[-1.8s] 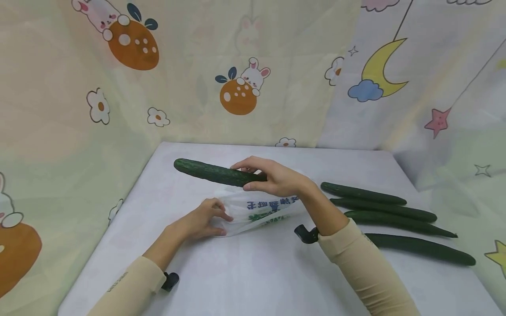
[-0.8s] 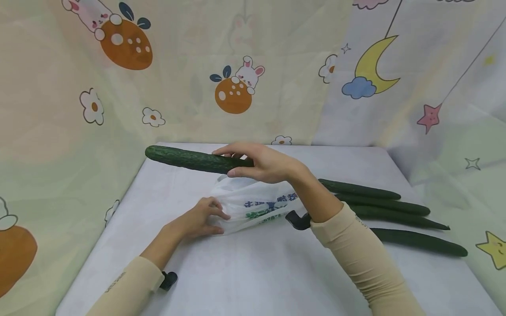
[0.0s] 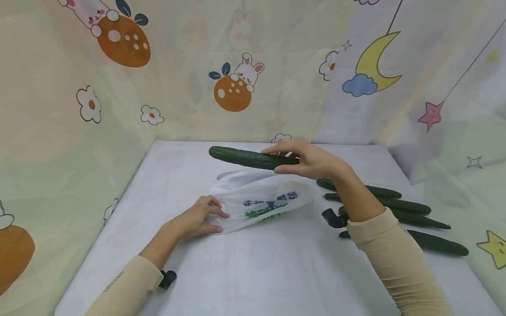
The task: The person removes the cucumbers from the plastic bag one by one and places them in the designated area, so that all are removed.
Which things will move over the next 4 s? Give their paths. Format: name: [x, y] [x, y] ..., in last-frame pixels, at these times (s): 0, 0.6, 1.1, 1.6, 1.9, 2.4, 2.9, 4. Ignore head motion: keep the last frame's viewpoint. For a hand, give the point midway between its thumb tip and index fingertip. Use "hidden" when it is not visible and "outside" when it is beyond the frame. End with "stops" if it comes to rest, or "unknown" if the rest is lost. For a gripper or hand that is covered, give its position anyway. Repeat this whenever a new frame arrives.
green cucumber: [267, 162] [308, 162] [327, 166] [339, 172] [349, 172] [357, 177] stops
left hand: [226, 226] [225, 227] [225, 227] [225, 228] [226, 228] [226, 228] [226, 228] [234, 206]
right hand: [271, 164] [308, 164] [327, 167] [338, 173] [346, 173] [355, 178] [354, 179] [305, 161]

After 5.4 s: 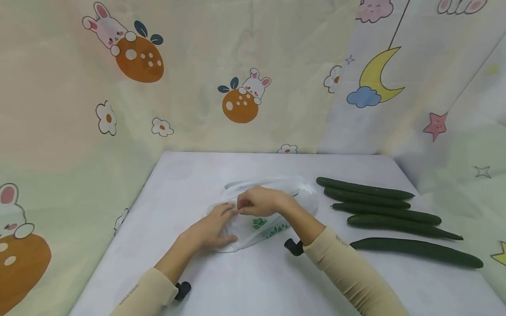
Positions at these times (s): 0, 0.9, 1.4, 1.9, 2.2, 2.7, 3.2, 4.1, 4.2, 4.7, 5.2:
green cucumber: hidden hidden [256, 188] [256, 188] [264, 186] [267, 190] [276, 199] [271, 204] [268, 204] [253, 206] [240, 206]
right hand: [241, 215] [241, 204] [256, 196] [266, 193] [268, 189] [269, 193] [273, 202] [275, 208] [272, 208] [257, 209] [246, 211]

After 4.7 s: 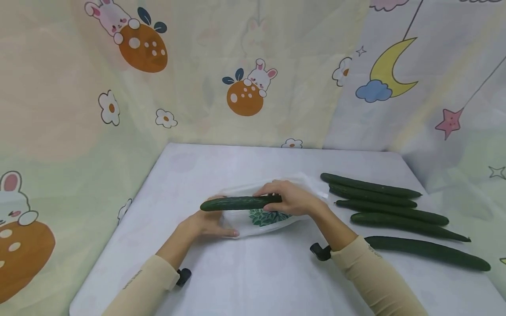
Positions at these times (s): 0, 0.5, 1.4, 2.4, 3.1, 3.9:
green cucumber: [255, 203] [241, 203] [234, 206] [224, 201] [275, 183] [325, 163]
right hand: [260, 205] [248, 206] [243, 206] [238, 199] [279, 184] [326, 166]

